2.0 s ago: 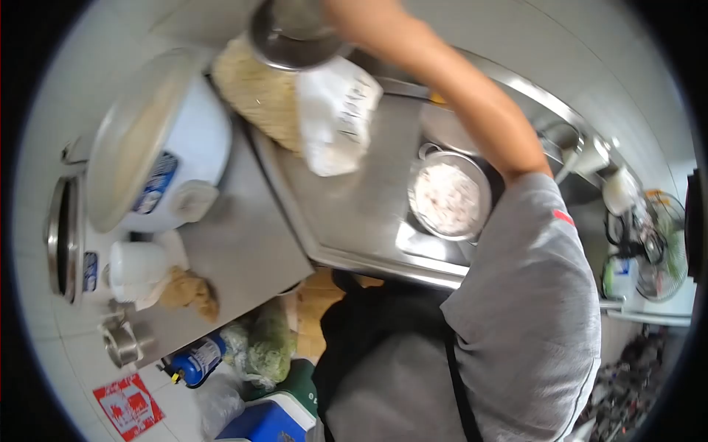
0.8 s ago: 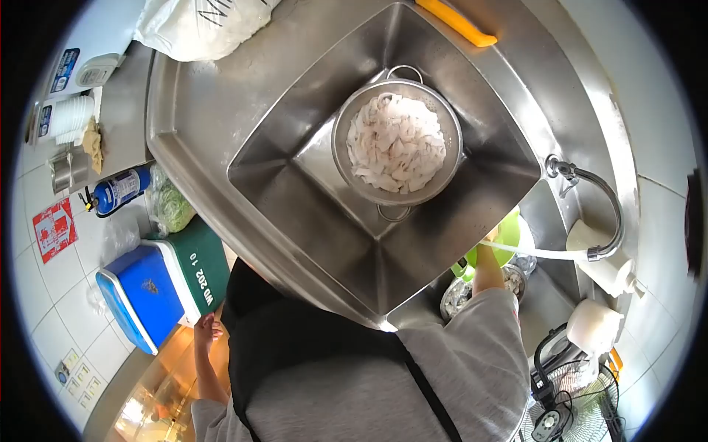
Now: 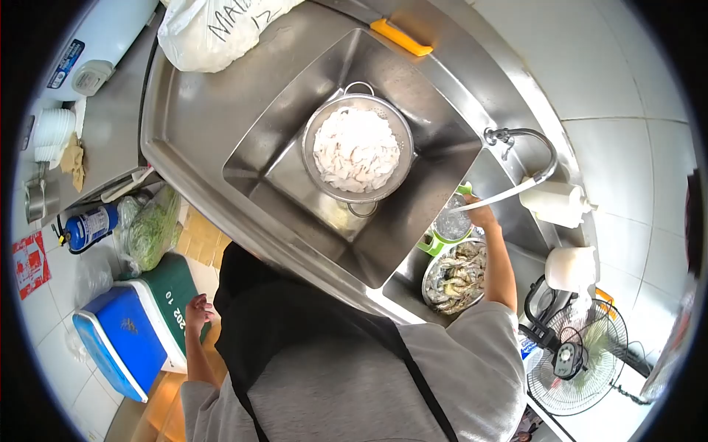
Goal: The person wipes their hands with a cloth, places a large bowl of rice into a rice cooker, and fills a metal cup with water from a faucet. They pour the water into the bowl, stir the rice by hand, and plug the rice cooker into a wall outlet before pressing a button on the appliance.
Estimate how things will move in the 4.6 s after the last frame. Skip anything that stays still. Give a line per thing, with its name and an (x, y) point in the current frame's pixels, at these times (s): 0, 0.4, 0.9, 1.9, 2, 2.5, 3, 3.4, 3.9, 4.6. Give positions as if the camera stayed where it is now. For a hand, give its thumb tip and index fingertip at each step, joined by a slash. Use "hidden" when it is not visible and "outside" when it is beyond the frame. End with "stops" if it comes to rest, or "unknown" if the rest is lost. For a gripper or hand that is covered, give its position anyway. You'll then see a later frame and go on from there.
metal cup marked RICE: (454, 219) (478, 210) (432, 140) hidden hidden hidden hidden hidden outside (148, 12)
left hand: (203, 302)/(204, 293) (202, 290)/(205, 287) (186, 270)/(190, 269) (138, 241)/(142, 238) (137, 242)/(141, 239) (142, 259)/(147, 256) (148, 260)/(153, 258) (151, 258)/(155, 256) (100, 213)/(107, 219) (46, 147)/(51, 145)
right hand: (466, 200)/(463, 194) (503, 196)/(498, 180) (474, 119)/(461, 108) unknown

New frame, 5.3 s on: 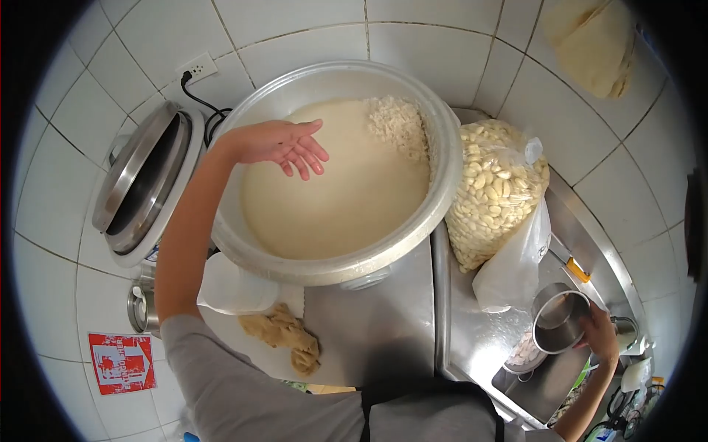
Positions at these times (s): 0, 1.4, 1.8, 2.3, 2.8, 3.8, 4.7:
metal cup marked RICE: (560, 318) (601, 368) (603, 362) (564, 369) (549, 373) (604, 369) (586, 384)
left hand: (320, 121)/(323, 156) (540, 375)/(537, 373) (537, 374)/(532, 374) (516, 373)/(505, 372) (499, 363)/(499, 360) (492, 351)/(495, 358) (504, 348)/(501, 353)
right hand: (584, 319)/(581, 293) (602, 378)/(602, 374) (603, 373)/(601, 370) (561, 383)/(571, 377) (546, 389)/(562, 375) (598, 379)/(606, 372) (588, 396)/(603, 386)

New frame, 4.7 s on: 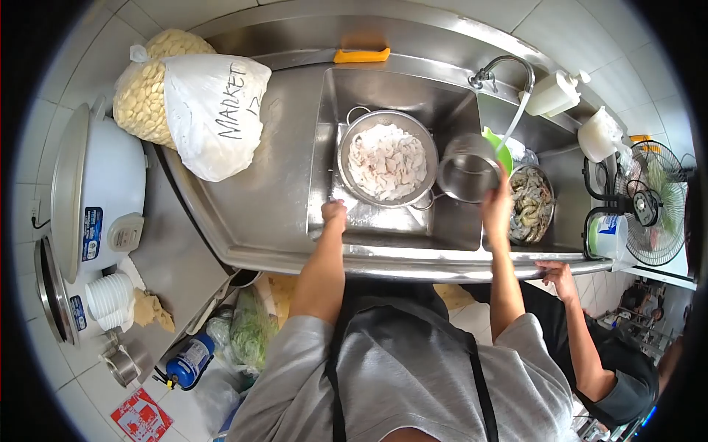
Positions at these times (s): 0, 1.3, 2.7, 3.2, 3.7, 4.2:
metal cup marked RICE: (469, 169) hidden (239, 114) (48, 161) (54, 164) hidden
left hand: (337, 191)/(343, 197) (353, 223)/(348, 219) (197, 290)/(199, 284) (155, 309)/(158, 303) (161, 330)/(162, 325) (161, 324)/(162, 320)
right hand: (495, 185)/(507, 157) (486, 160)/(483, 155) (233, 65)/(236, 56) (42, 146)/(46, 134) (55, 151)/(54, 143) unknown

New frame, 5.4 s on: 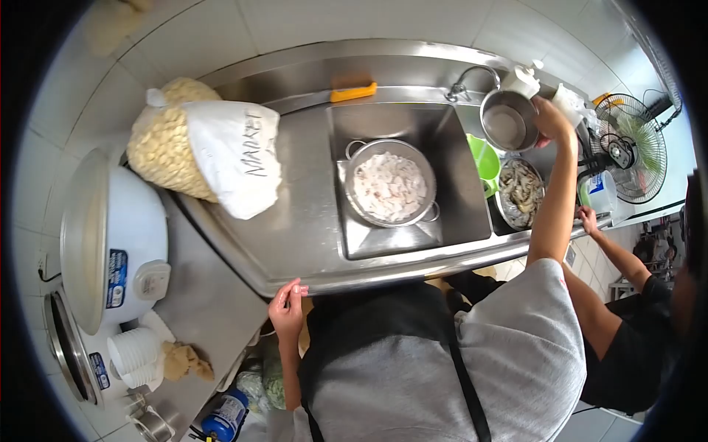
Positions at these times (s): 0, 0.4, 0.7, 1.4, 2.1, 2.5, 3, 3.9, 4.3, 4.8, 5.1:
metal cup marked RICE: (509, 120) (482, 162) (472, 166) (479, 159) (488, 152) (492, 135) (411, 166) (67, 188) (77, 212) (54, 215) (51, 201)
left hand: (295, 285)/(297, 278) (422, 219)/(422, 214) (456, 169)/(456, 168) (474, 97)/(474, 95) (403, 139)/(401, 133) (346, 233)/(344, 224) (283, 314)/(281, 301) (231, 393)/(226, 385) (245, 407)/(240, 401) (228, 393)/(225, 386) (227, 383)/(225, 375)
right hand: (532, 115)/(523, 100) (495, 162)/(496, 155) (477, 163)/(480, 158) (480, 172)/(482, 175) (497, 143)/(498, 143) (504, 118)/(504, 119) (422, 140)/(428, 143) (59, 165)/(63, 170) (73, 190)/(71, 187) (52, 193)/(45, 187) (55, 181)/(56, 177)

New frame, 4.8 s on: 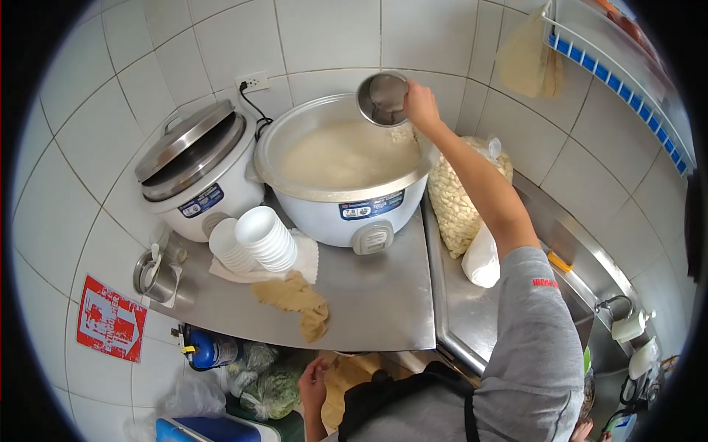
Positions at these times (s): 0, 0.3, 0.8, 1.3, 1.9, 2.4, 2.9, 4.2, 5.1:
metal cup marked RICE: (385, 99) (417, 97) (549, 274) (629, 306) hidden hidden hidden hidden hidden
green plastic pitcher: (586, 358) (586, 358) (586, 358) (586, 358) (586, 358) (586, 358) (586, 358) (617, 342) (509, 302)
left hand: (318, 365)/(321, 358) (337, 360)/(341, 353) (514, 296)/(503, 264) (612, 336)/(625, 268) (515, 375)/(513, 354) (519, 364)/(518, 346) (511, 360)/(511, 352) (496, 365)/(500, 358) (282, 289)/(287, 285)
right hand: (409, 91)/(405, 77) (447, 100)/(440, 98) (562, 292)/(561, 278) (621, 329)/(640, 292) (583, 418)/(580, 420) (584, 417)/(580, 422) (589, 402)/(587, 404) (640, 354)/(637, 352) (577, 300)/(588, 280)

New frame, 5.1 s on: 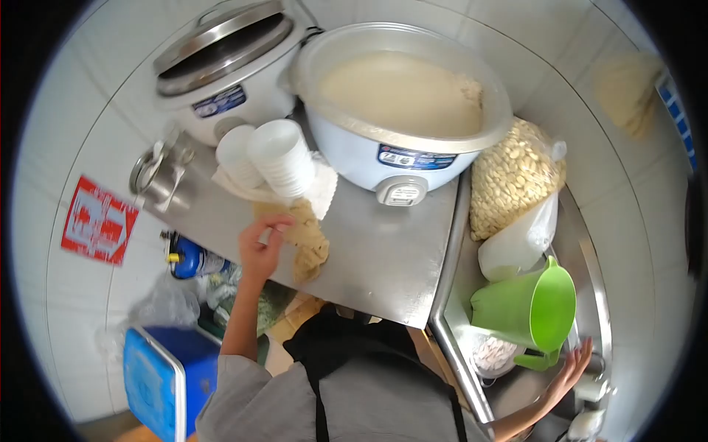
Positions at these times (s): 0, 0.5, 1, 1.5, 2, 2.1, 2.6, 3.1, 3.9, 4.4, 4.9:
left hand: (284, 227)/(292, 223) (310, 30)/(314, 18) unknown
right hand: (575, 352)/(591, 337) (447, 68)/(452, 66) (388, 77)/(399, 84) (466, 110)/(468, 100) (398, 78)/(408, 69) (394, 84)/(408, 71) (353, 110)/(342, 90) (389, 65)/(391, 57) (382, 96)/(381, 120) (485, 124)/(494, 118) (389, 141)/(368, 118)

